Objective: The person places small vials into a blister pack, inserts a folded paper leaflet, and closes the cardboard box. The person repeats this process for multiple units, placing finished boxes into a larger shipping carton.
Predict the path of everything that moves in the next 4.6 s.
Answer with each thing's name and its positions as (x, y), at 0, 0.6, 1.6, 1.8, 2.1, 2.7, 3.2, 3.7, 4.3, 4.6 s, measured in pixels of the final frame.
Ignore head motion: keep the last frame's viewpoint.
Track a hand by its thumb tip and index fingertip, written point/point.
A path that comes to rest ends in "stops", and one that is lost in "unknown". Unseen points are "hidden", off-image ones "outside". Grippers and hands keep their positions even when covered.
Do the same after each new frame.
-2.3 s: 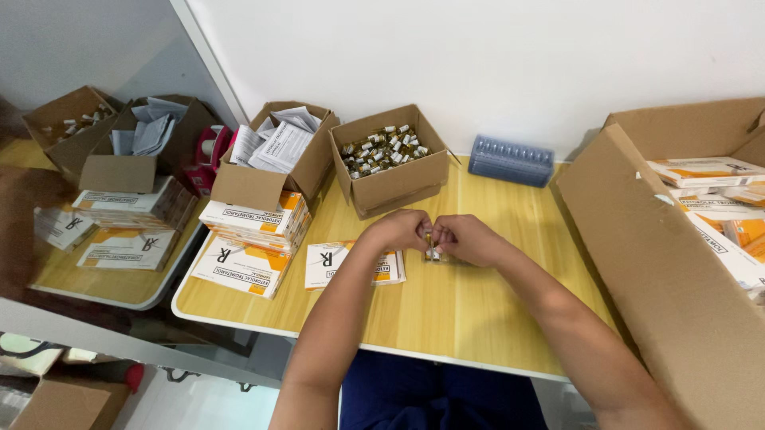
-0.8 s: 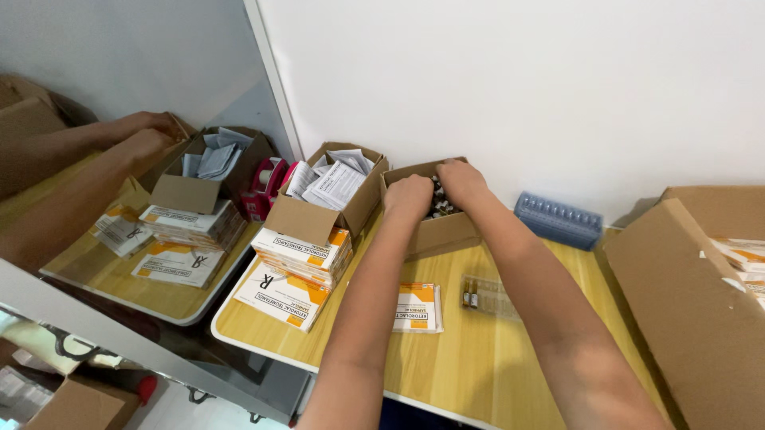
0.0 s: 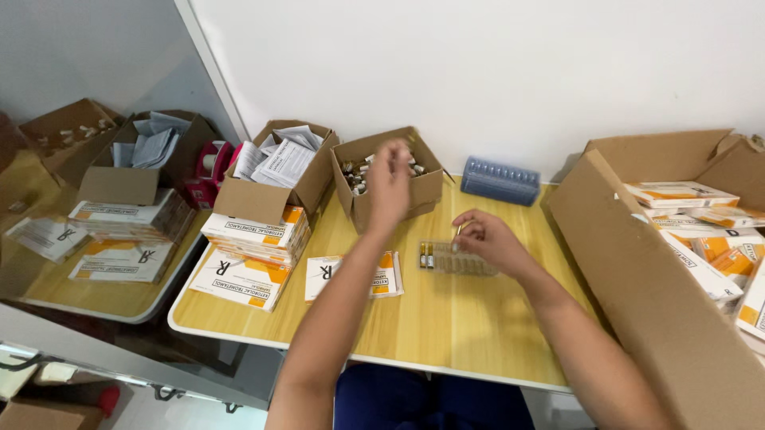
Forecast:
amber vial with white label: (457, 238) (437, 254) stops
amber vial with white label: (396, 160) (434, 217) (441, 252) stops
amber vial with white label: hidden hidden hidden hidden hidden hidden hidden (443, 198) (451, 258) (451, 258)
amber vial with white label: hidden hidden hidden hidden hidden hidden (359, 145) (397, 157) (465, 221) (461, 228)
left hand: (404, 153)/(408, 151) (436, 218)/(438, 218) (444, 217)/(442, 211) (444, 215)/(442, 209) (414, 183)/(414, 178) (380, 136)/(375, 139) (336, 140)/(345, 144) (375, 151)/(383, 155) (456, 202)/(455, 211) (464, 215)/(457, 225)
right hand: (455, 239)/(453, 225) (437, 258)/(440, 244) (445, 254)/(448, 242) (440, 259)/(445, 248) (437, 258)/(442, 248) (436, 180)/(438, 176) (398, 161)/(386, 163) (441, 188)/(440, 179) (461, 246)/(463, 240) (469, 234)/(467, 228)

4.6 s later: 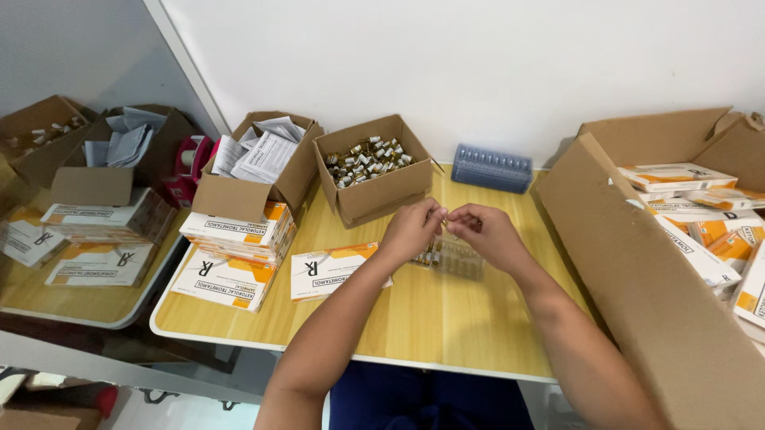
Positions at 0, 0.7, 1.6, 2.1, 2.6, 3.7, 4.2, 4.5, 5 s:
amber vial with white label: (445, 222) (443, 256) (430, 251) stops
amber vial with white label: hidden hidden hidden hidden hidden (454, 246) (443, 252) (436, 245) (436, 245)
amber vial with white label: hidden hidden hidden hidden hidden (438, 177) (444, 204) (446, 222) (450, 227)
left hand: (445, 209)/(439, 220) (435, 253)/(433, 245) (407, 192)/(409, 191) (352, 160)/(352, 160) (351, 157)/(354, 159) (439, 187)/(437, 184) (441, 211)/(436, 206) (440, 225)/(438, 222) (436, 249)/(435, 232)
right hand: (452, 227)/(450, 221) (447, 252)/(442, 250) (448, 228)/(451, 226) (398, 155)/(400, 150) (385, 156)/(385, 154) (454, 248)/(449, 246) (447, 257)/(446, 240) (450, 230)/(454, 212) (463, 231)/(454, 219)

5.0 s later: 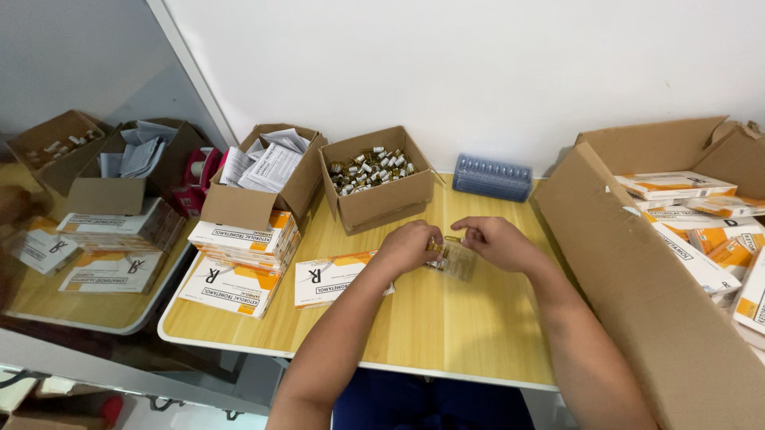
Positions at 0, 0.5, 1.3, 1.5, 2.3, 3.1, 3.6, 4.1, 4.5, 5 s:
clear plastic blister tray: (440, 258) (431, 255) (426, 248) (426, 248) (426, 248) (436, 251) (435, 257) stops
amber vial with white label: (452, 239) (440, 253) stops
amber vial with white label: hidden hidden hidden hidden hidden (436, 219) (432, 226) (456, 247) (467, 254) (459, 261)
left hand: (438, 260)/(437, 243) (436, 254)/(431, 241) (382, 181)/(379, 172) (371, 185)/(383, 182) (357, 141)/(352, 145) (441, 221)/(440, 224) (436, 227)/(434, 229) (451, 251)/(443, 208) (438, 277)/(441, 235) (440, 277)/(441, 241)
right hand: (464, 243)/(456, 231) (451, 259)/(455, 252) (443, 241)/(446, 237) (434, 225)/(438, 224) (385, 165)/(385, 167) (456, 258)/(453, 254) (455, 269)/(450, 265) (452, 255)/(448, 246) (462, 258)/(464, 252) (464, 259)/(463, 257)

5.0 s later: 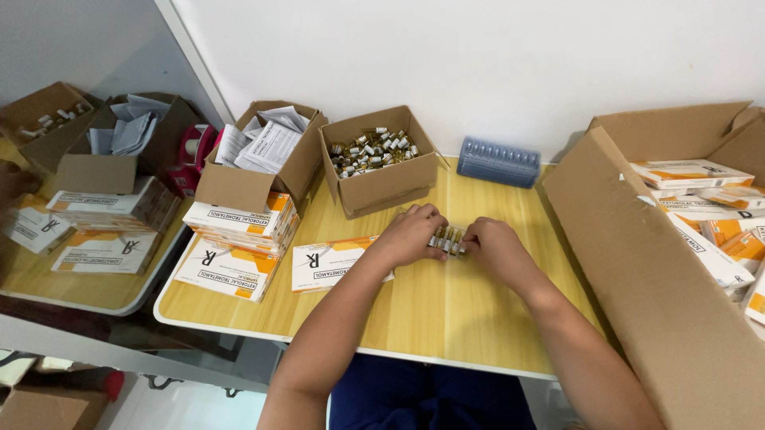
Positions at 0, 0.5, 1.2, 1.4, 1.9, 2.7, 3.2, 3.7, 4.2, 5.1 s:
clear plastic blister tray: (433, 239) (431, 239) (430, 235) (432, 236) (434, 235) (430, 234) (431, 234) (446, 230) (453, 221) (467, 204)
folded paper leaflet: hidden hidden hidden hidden hidden hidden (261, 135) (445, 190) (463, 226) (415, 187)
amber vial with white label: hidden hidden (400, 225) (400, 225) (402, 224) (399, 225) (399, 225) hidden hidden (432, 184)
amber vial with white label: hidden hidden (406, 227) (406, 228) (409, 226) (405, 227) (405, 227) hidden hidden (439, 189)
amber vial with white label: hidden hidden (414, 230) (414, 230) (416, 229) (413, 229) (413, 229) hidden hidden (447, 194)
amber vial with white label: hidden hidden (420, 232) (421, 233) (422, 231) (420, 231) (420, 231) hidden hidden (454, 197)
amber vial with white label: hidden hidden (427, 235) (427, 235) (430, 234) (427, 233) (427, 233) hidden hidden (463, 202)
amber vial with white label: (434, 240) (429, 238) (435, 238) (435, 238) (436, 236) (435, 236) (435, 236) hidden hidden (472, 207)
amber vial with white label: (441, 241) (437, 240) (442, 240) (442, 241) (444, 239) (442, 238) (442, 238) hidden hidden (481, 212)
amber vial with white label: (448, 244) (444, 243) (450, 243) (450, 244) (451, 243) (449, 241) (449, 241) hidden hidden (488, 218)
amber vial with white label: (455, 246) (451, 245) (457, 245) (457, 246) (459, 246) (457, 243) (457, 243) hidden hidden (497, 225)
amber vial with white label: (463, 246) (459, 249) (463, 249) (464, 249) (465, 249) hidden hidden hidden hidden (504, 229)
left hand: (443, 262)/(445, 225) (440, 260)/(442, 222) (375, 287)/(388, 265) (382, 289)/(395, 273) (359, 215)/(353, 208) (264, 151)/(257, 143) (262, 138)/(262, 139) (419, 195)/(423, 150) (454, 213)/(454, 209) (389, 183)/(387, 170)
right hand: (468, 244)/(466, 242) (463, 243)/(464, 239) (442, 260)/(442, 235) (442, 260)/(442, 234) (444, 259)/(445, 233) (442, 259)/(440, 230) (442, 259)/(442, 231) (488, 200)/(476, 183) (484, 201)/(473, 200) (478, 235)/(483, 191)

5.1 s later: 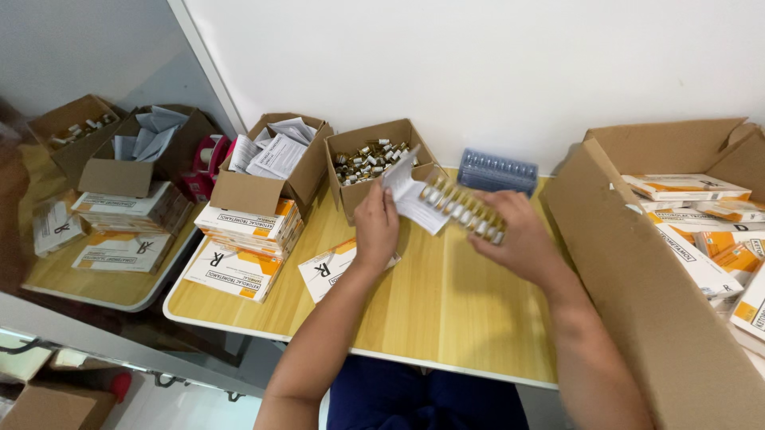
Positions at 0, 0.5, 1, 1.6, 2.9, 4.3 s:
clear plastic blister tray: (463, 210) (458, 229) (447, 235) (447, 235) (439, 245) (430, 272)
white and orange medicine box: (344, 268) (344, 268) (344, 268) (344, 268) (368, 268) (374, 266)
folded paper leaflet: (414, 193) (434, 216) (433, 226) (435, 225) (430, 241) (419, 272)
amber vial with white label: (476, 219) (466, 234) hidden hidden hidden hidden
amber vial with white label: (483, 225) (473, 238) hidden hidden hidden hidden
left hand: (389, 189)/(387, 177) (419, 208)/(414, 196) (429, 221)/(429, 211) (401, 226)/(393, 202) (386, 289)/(407, 275) (384, 295)/(410, 254)
right hand: (473, 241)/(478, 198) (464, 256)/(465, 213) (448, 262)/(446, 226) (454, 255)/(450, 226) (452, 266)/(445, 244) (442, 293)/(429, 270)

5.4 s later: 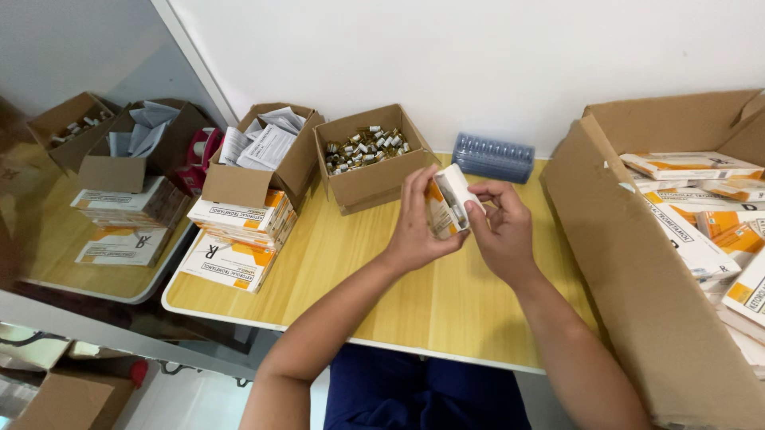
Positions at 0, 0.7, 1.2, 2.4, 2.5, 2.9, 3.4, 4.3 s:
white and orange medicine box: (445, 205) (455, 203) (462, 207) (460, 202) (458, 202) (452, 198) (336, 248) (224, 260)
left hand: (465, 233)/(434, 167) (446, 186)/(446, 167) (459, 193)/(460, 189) (484, 224)/(453, 169) (483, 224)/(453, 168) (476, 214)/(437, 163) (366, 276)/(380, 238) (263, 295)/(262, 261)
right hand: (467, 203)/(471, 189) (469, 198)/(468, 186) (459, 204)/(462, 191) (481, 193)/(481, 186) (482, 194)/(481, 190) (461, 210)/(454, 187) (449, 205)/(456, 172) (420, 233)/(418, 207)

